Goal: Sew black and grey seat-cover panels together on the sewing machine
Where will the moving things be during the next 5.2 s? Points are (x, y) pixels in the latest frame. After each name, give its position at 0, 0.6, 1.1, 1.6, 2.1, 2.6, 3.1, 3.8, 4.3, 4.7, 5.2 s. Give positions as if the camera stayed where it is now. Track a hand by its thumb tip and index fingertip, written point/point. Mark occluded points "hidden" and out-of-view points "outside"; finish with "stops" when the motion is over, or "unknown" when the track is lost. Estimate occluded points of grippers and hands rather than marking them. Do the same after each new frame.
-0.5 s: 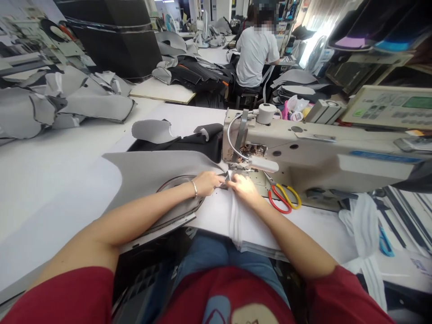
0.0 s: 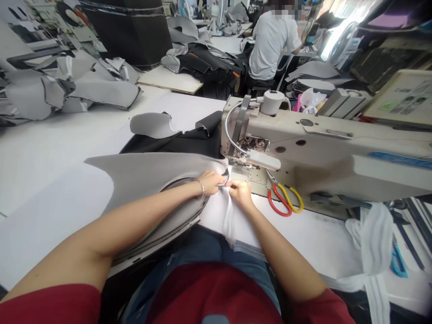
black and grey seat cover with orange trim: (159, 177) (155, 180) (153, 180) (158, 173) (162, 173) (158, 174) (158, 177) (172, 173) (168, 172) (167, 167) (167, 166)
long white fabric tape: (228, 219) (229, 220) (227, 214) (230, 213) (229, 214) (227, 214) (226, 216) (230, 219) (229, 245) (230, 232) (226, 226)
scissors with red and yellow handles: (282, 195) (282, 195) (282, 195) (282, 195) (282, 195) (282, 195) (282, 195) (282, 195) (282, 195) (278, 193) (246, 215)
left hand: (215, 188)/(223, 189) (215, 192)/(222, 190) (217, 192)/(222, 192) (222, 181)/(227, 179) (221, 183)/(225, 183) (222, 184)/(225, 184) (223, 183)/(224, 185) (229, 176)/(228, 173) (226, 191)/(224, 189) (220, 189)/(218, 191) (219, 187)/(218, 188)

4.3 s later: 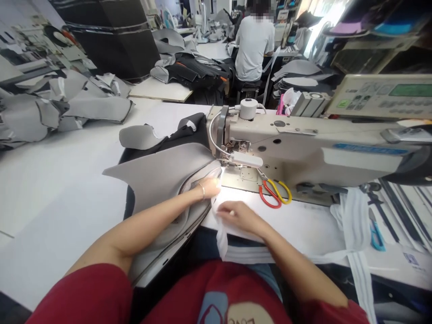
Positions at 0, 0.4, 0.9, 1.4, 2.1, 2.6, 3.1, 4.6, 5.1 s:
black and grey seat cover with orange trim: (165, 178) (164, 173) (164, 172) (163, 173) (164, 177) (164, 180) (167, 177) (170, 186) (169, 190)
long white fabric tape: (221, 236) (220, 223) (215, 218) (215, 230) (289, 225) stops
scissors with red and yellow handles: (272, 189) (268, 187) (238, 209) (237, 203) (271, 192) (273, 195) stops
left hand: (220, 189)/(218, 188) (214, 189)/(213, 190) (212, 186)/(212, 188) (221, 193)/(219, 196) (228, 206)/(229, 206) (209, 205)/(212, 198) unknown
right hand: (222, 210)/(220, 213) (272, 195)/(273, 181) (238, 216)/(225, 208) (233, 203)/(230, 202) (261, 197)/(257, 190) (222, 193)/(219, 191) (225, 181)/(220, 177) (223, 180)/(218, 177) (219, 181)/(218, 177)

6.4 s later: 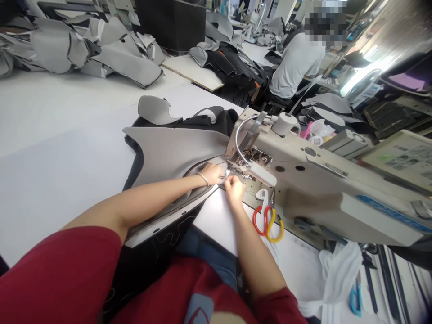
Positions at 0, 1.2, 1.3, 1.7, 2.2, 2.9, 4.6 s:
black and grey seat cover with orange trim: (175, 164) (179, 159) (180, 159) (178, 159) (177, 161) (188, 151) (78, 148)
right hand: (228, 180)/(226, 183) (232, 179)/(227, 176) (231, 180)/(227, 176) (228, 184)/(226, 183) (226, 183)/(221, 178) (227, 183)/(226, 171) (166, 185)/(144, 159)

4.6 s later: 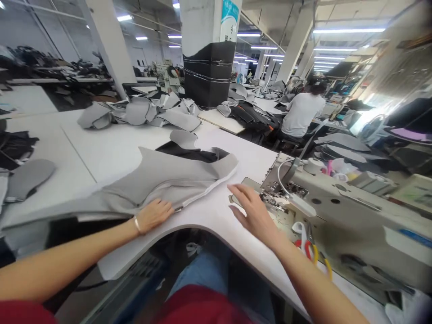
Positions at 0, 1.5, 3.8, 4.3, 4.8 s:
black and grey seat cover with orange trim: (162, 180) (154, 198) hidden hidden outside
left hand: (169, 211)/(169, 214) (143, 119)/(132, 123) unknown
right hand: (237, 210)/(230, 190) (211, 197)/(205, 186) unknown

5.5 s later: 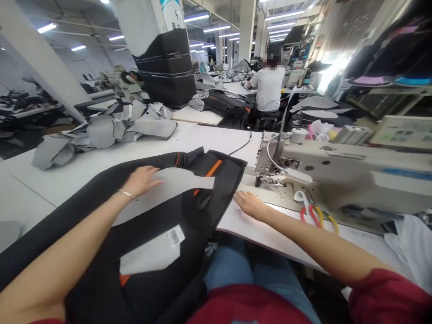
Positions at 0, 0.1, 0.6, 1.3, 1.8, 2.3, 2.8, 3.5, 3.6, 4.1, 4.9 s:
black and grey seat cover with orange trim: (152, 225) (156, 219) (166, 212) (146, 186) (156, 181) (164, 178) (160, 180) (160, 180) (159, 181) (161, 200) (165, 204)
curved grey side panel: (159, 191) (142, 190) (136, 192) (172, 196) (182, 190) (183, 190) (181, 193) (183, 192) (183, 194) (198, 212) (210, 214)
left hand: (160, 182)/(156, 171) (180, 188)/(181, 173) (183, 170)/(186, 171) (232, 189)/(233, 190) (236, 188)/(240, 185) (237, 190)/(240, 185) (237, 191)/(238, 189) (239, 189)/(242, 187) (240, 189)/(242, 187) (253, 193)/(253, 189) (257, 193)/(255, 193)
right hand: (241, 202)/(235, 199) (237, 191)/(228, 186) (231, 186)/(218, 182) (223, 205)/(219, 198) (223, 206)/(219, 200) (254, 186)/(249, 180) (242, 178)/(241, 170) (215, 224)/(212, 212) (216, 226)/(213, 215) (243, 237)/(236, 226) (251, 238)/(244, 229)

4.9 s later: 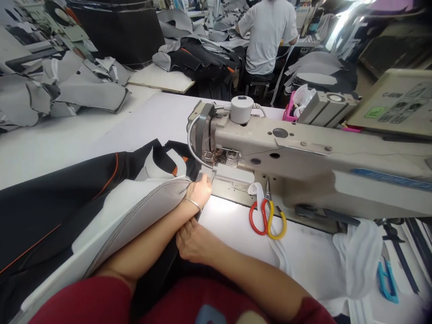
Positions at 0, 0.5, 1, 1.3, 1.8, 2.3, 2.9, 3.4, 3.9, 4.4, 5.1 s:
black and grey seat cover with orange trim: (84, 202) (79, 201) (77, 200) (79, 198) (182, 157) (180, 156) (98, 182) (59, 216) (64, 211) (66, 203) (77, 197)
curved grey side panel: (132, 216) (134, 207) (138, 206) (140, 203) (181, 184) (180, 181) (143, 202) (132, 208) (136, 203) (136, 201) (135, 191)
grey strip with black edge: hidden hidden hidden hidden outside outside hidden (242, 322) (211, 254) (204, 248) (188, 232)
left hand: (206, 184)/(207, 182) (211, 181)/(210, 182) (209, 187)/(209, 187) (211, 183)/(211, 184) (207, 190)/(207, 193) (208, 191)/(208, 193) (206, 194)/(209, 190) (198, 193)/(205, 194) (200, 201)/(207, 192) (201, 192)/(205, 191) (198, 189)/(202, 192)
right hand: (182, 242)/(178, 230) (187, 227)/(183, 219) (180, 242)/(177, 235) (183, 235)/(181, 227) (376, 263)/(354, 254) outside outside (230, 223)/(222, 223) (217, 209)/(219, 213) (210, 207)/(212, 209) (195, 210)/(195, 210)

